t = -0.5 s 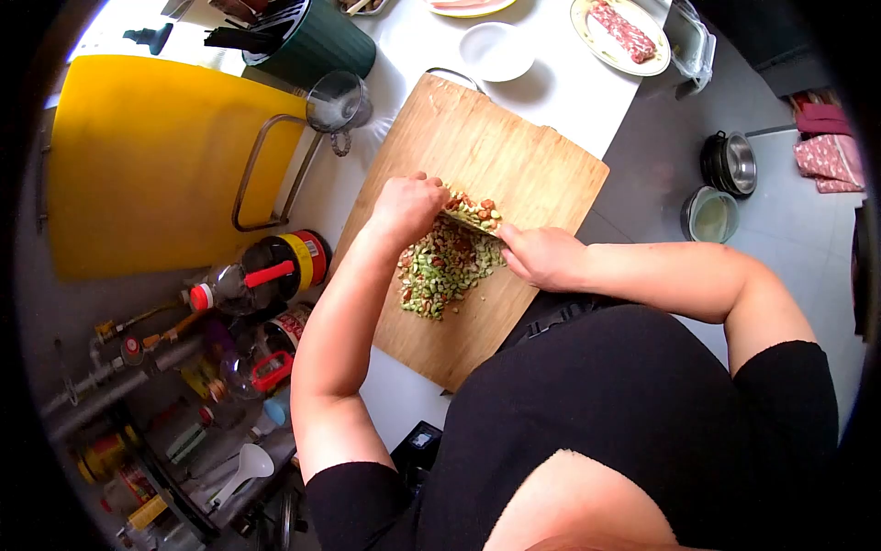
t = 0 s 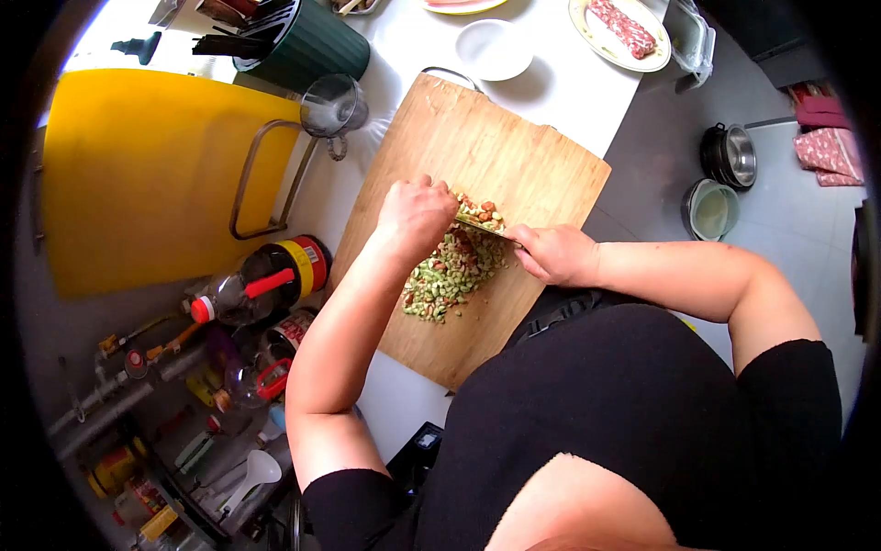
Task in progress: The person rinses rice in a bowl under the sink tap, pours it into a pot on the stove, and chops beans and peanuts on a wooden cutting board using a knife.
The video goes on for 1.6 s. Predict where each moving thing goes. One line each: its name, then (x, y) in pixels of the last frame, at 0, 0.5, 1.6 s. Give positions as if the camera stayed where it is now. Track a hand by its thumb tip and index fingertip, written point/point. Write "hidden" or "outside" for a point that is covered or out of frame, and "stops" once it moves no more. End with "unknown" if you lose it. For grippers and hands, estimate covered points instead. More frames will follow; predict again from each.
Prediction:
kitchen knife: (480, 227) (467, 213) (474, 203)
left hand: (431, 212)/(432, 211) (425, 203)/(429, 199) (433, 182)/(440, 180)
right hand: (518, 257)/(519, 241) (511, 245)/(515, 233) (511, 236)/(512, 217)

